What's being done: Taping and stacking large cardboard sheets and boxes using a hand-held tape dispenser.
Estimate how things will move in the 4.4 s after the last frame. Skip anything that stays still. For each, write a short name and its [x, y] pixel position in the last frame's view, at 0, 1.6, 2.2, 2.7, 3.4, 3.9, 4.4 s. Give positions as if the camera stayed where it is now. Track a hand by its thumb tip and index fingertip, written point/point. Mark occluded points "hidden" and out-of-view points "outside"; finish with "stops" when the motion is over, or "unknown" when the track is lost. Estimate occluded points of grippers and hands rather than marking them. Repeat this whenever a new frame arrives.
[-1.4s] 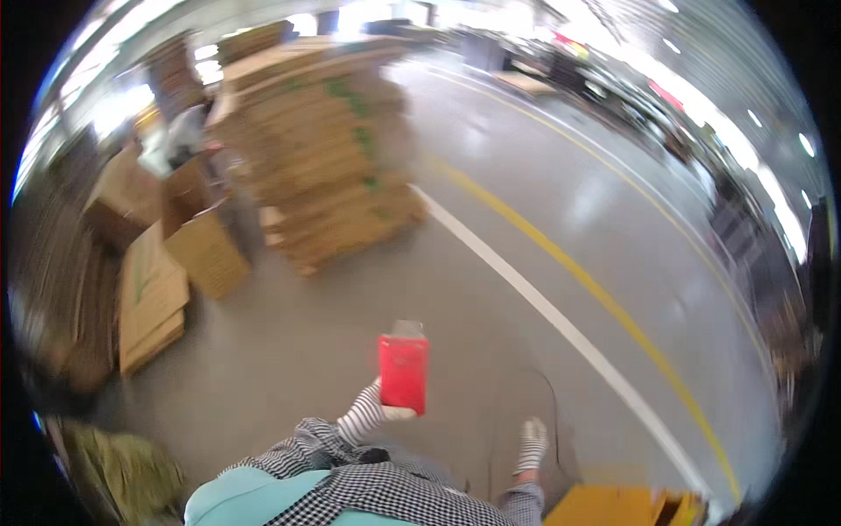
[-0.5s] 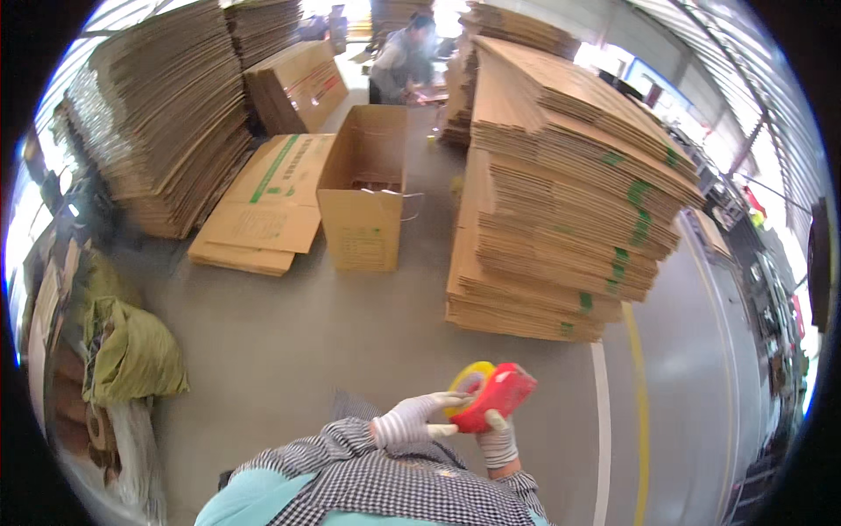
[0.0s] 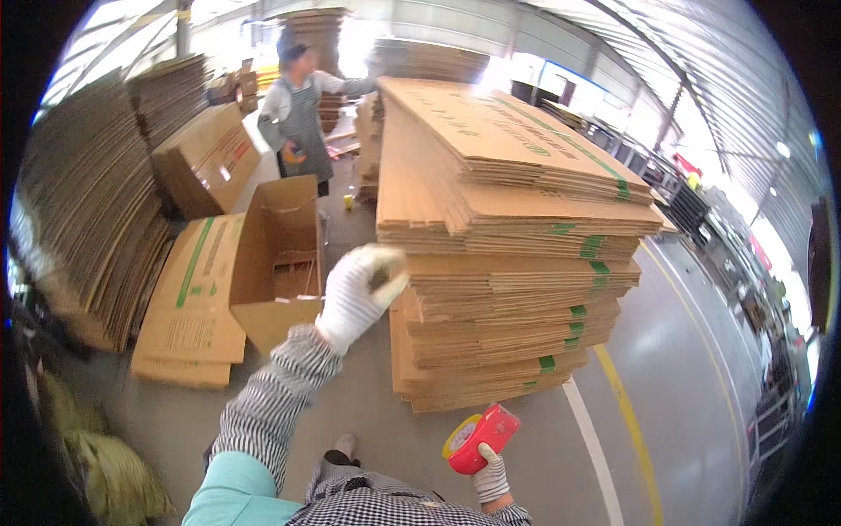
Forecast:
red tape dispenser: [481, 439] [475, 489] [468, 479] [509, 422] [368, 402] [328, 374] [334, 379]
bundle of flattened printed cardboard boxes: [506, 129] [436, 131] [374, 127] [276, 239] [253, 251] [242, 221] [242, 221]
left hand: [407, 278]/[406, 260] [380, 187]/[388, 174] [207, 194]/[217, 196] [217, 334]/[234, 347] [257, 355]/[263, 358] [276, 334]/[314, 337] [201, 357]/[179, 344]
right hand: [483, 446]/[483, 428] [473, 483]/[477, 476] [475, 475]/[471, 467] [515, 416]/[511, 415] [348, 424]/[366, 406] [342, 398]/[343, 367] [328, 387]/[359, 371]

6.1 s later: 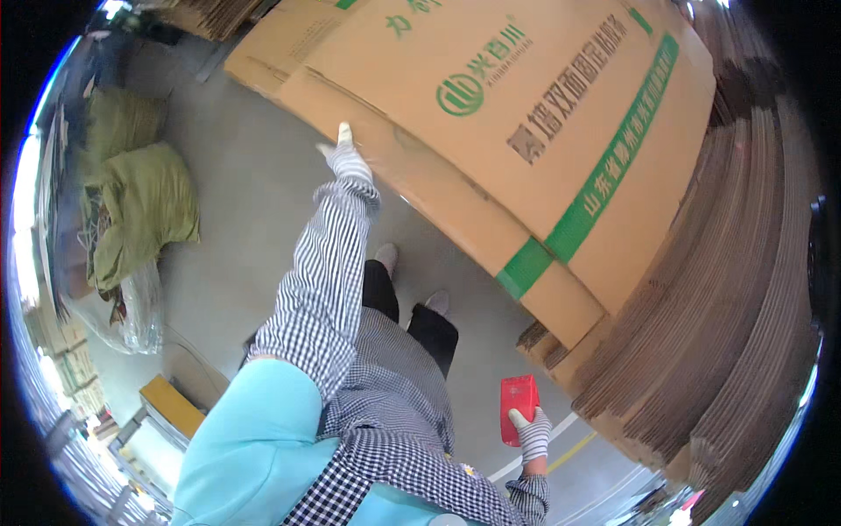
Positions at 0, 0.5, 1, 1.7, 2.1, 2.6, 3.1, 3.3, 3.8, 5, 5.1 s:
red tape dispenser: [519, 408] [518, 407] [488, 398] [537, 350] [542, 311] [493, 288] [459, 275] [545, 335] [597, 329] [563, 249] [569, 250]
bundle of flattened printed cardboard boxes: [526, 118] [526, 118] [526, 88] [510, 88] [532, 81] stops
left hand: [341, 122]/[344, 131] [482, 192]/[461, 181] [444, 152]/[440, 159] [406, 178]/[408, 175] [506, 244]/[516, 244] [396, 183]/[409, 184] [334, 155]/[335, 169] [341, 154]/[339, 163] [353, 151]/[356, 157] [524, 300]/[508, 288] [515, 283]/[500, 276]
right hand: [509, 412]/[527, 410] [517, 415]/[517, 403] [491, 408]/[488, 387] [526, 380]/[533, 343] [546, 351]/[545, 309] [503, 310]/[510, 290] [455, 306]/[485, 284] [536, 342]/[558, 336] [592, 340]/[605, 335] [543, 275]/[571, 254] [548, 274]/[574, 255]

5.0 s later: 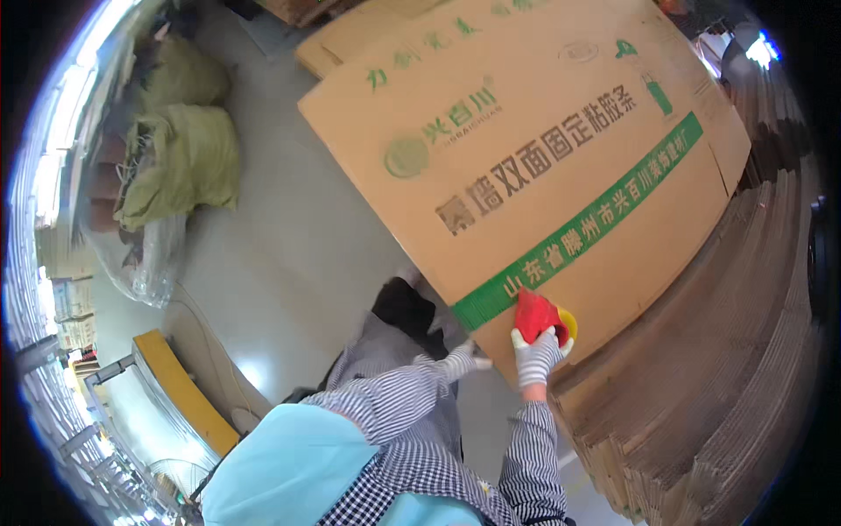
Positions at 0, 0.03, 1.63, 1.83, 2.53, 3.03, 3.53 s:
red tape dispenser: [541, 320] [548, 323] outside outside outside outside outside
bundle of flattened printed cardboard boxes: [532, 164] [532, 164] [657, 208] [646, 229] outside outside [186, 520]
left hand: [491, 352]/[484, 336] [488, 335]/[481, 323] [496, 323]/[510, 326] [467, 270]/[485, 270] [366, 474]/[366, 459] [189, 493]/[208, 486] [168, 468]/[186, 462]
right hand: [514, 337]/[549, 327] [519, 337]/[552, 328] outside outside outside outside outside

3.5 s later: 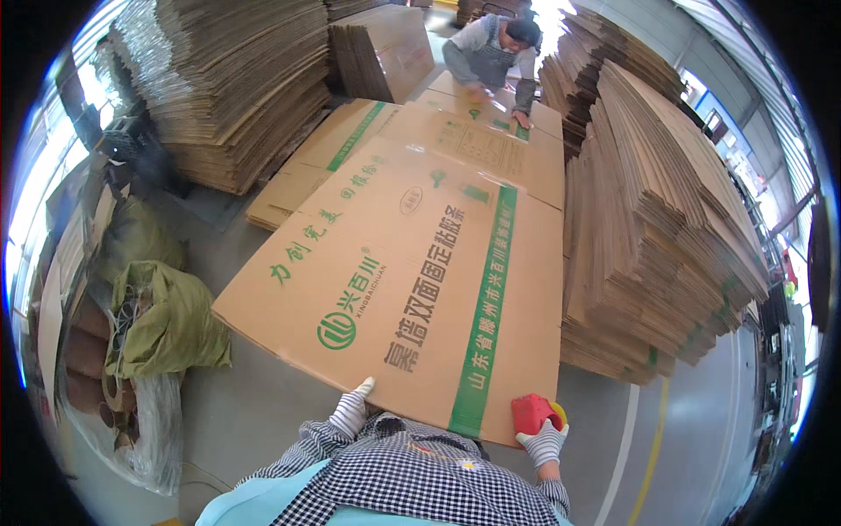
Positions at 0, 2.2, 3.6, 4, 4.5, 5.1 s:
red tape dispenser: [537, 416] [521, 382] [545, 116] [485, 109] [451, 96] [464, 110]
bundle of flattened printed cardboard boxes: [427, 250] [422, 185] [443, 180] stops
left hand: [372, 380]/[381, 377] [397, 211]/[388, 200] [519, 133]/[524, 148] [473, 97]/[480, 104] [443, 92]/[443, 93] [407, 85]/[404, 88]
right hand: [516, 438]/[548, 423] [515, 386]/[522, 383] [552, 110]/[541, 124] [489, 107]/[489, 113] [456, 94]/[458, 96] [459, 106]/[469, 114]

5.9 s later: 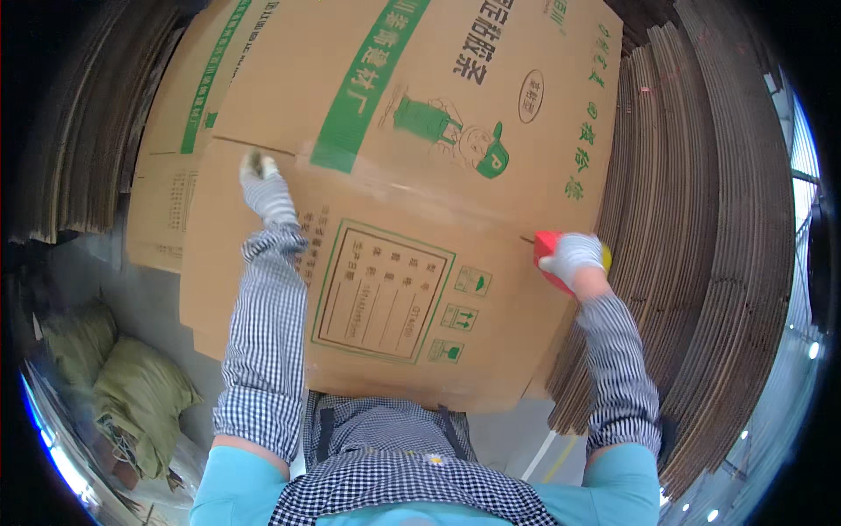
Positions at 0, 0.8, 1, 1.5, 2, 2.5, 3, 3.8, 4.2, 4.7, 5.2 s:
red tape dispenser: [565, 256] [454, 256] [448, 197] [518, 178] [617, 126] [539, 186] [617, 128] [627, 136] [489, 181] [447, 200] [591, 271]
bundle of flattened printed cardboard boxes: [401, 158] [401, 158] [401, 158] [401, 158] [401, 158] [382, 47] outside outside outside [236, 14] [236, 14]
left hand: [282, 157]/[282, 149] [313, 169]/[321, 173] [262, 133]/[243, 122] [298, 95]/[309, 99] [291, 41]/[308, 34] outside outside outside [215, 48]/[223, 58] [195, 91]/[202, 96] [554, 74]/[551, 66]
right hand: [547, 264]/[568, 257] [468, 271]/[479, 248] [438, 194]/[464, 195] [512, 171]/[524, 178] [595, 138]/[611, 136] [539, 175]/[551, 197] [612, 110]/[620, 140] [598, 114]/[598, 125] [493, 163]/[500, 181] [472, 195]/[483, 219] [602, 263]/[585, 278]

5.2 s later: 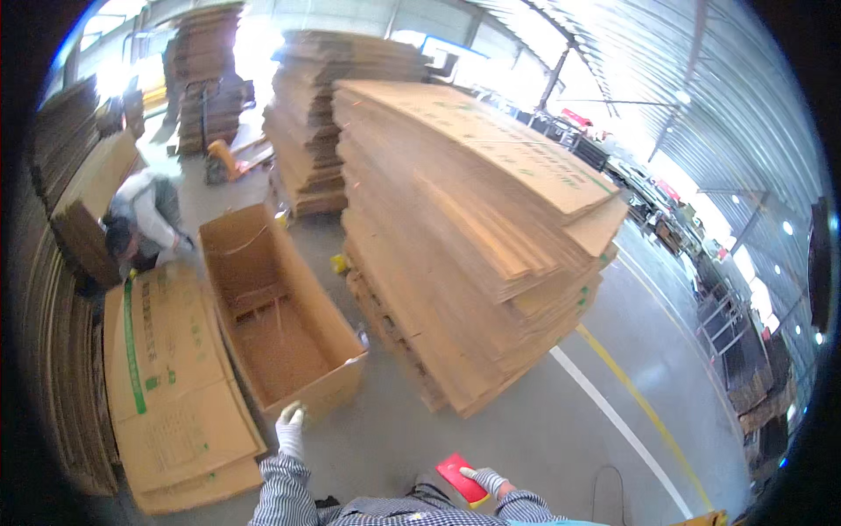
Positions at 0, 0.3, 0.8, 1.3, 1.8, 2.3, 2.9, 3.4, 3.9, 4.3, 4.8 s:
red tape dispenser: [463, 479] [570, 466] [599, 456] [618, 424] [643, 321] [649, 312] [657, 299] [664, 275] [623, 221] [625, 220] [658, 292]
bundle of flattened printed cardboard boxes: [486, 138] [486, 138] [671, 215] [645, 193] [624, 197] [591, 76] [656, 80] stops
left hand: [303, 414]/[301, 406] [594, 279]/[592, 261] [626, 238]/[620, 222] [579, 194]/[567, 193] [419, 259]/[415, 256] [415, 187]/[414, 200] [526, 217]/[511, 237] [406, 477]/[396, 476] outside outside [472, 315]/[460, 314]
right hand: [463, 471]/[468, 481] [576, 459]/[566, 468] [609, 453]/[599, 458] [632, 423]/[616, 420] [671, 320]/[653, 309] [661, 241]/[646, 245] [672, 281]/[650, 291] [671, 258]/[649, 272] [640, 207]/[606, 211] [646, 212]/[617, 214] [672, 279]/[650, 286]

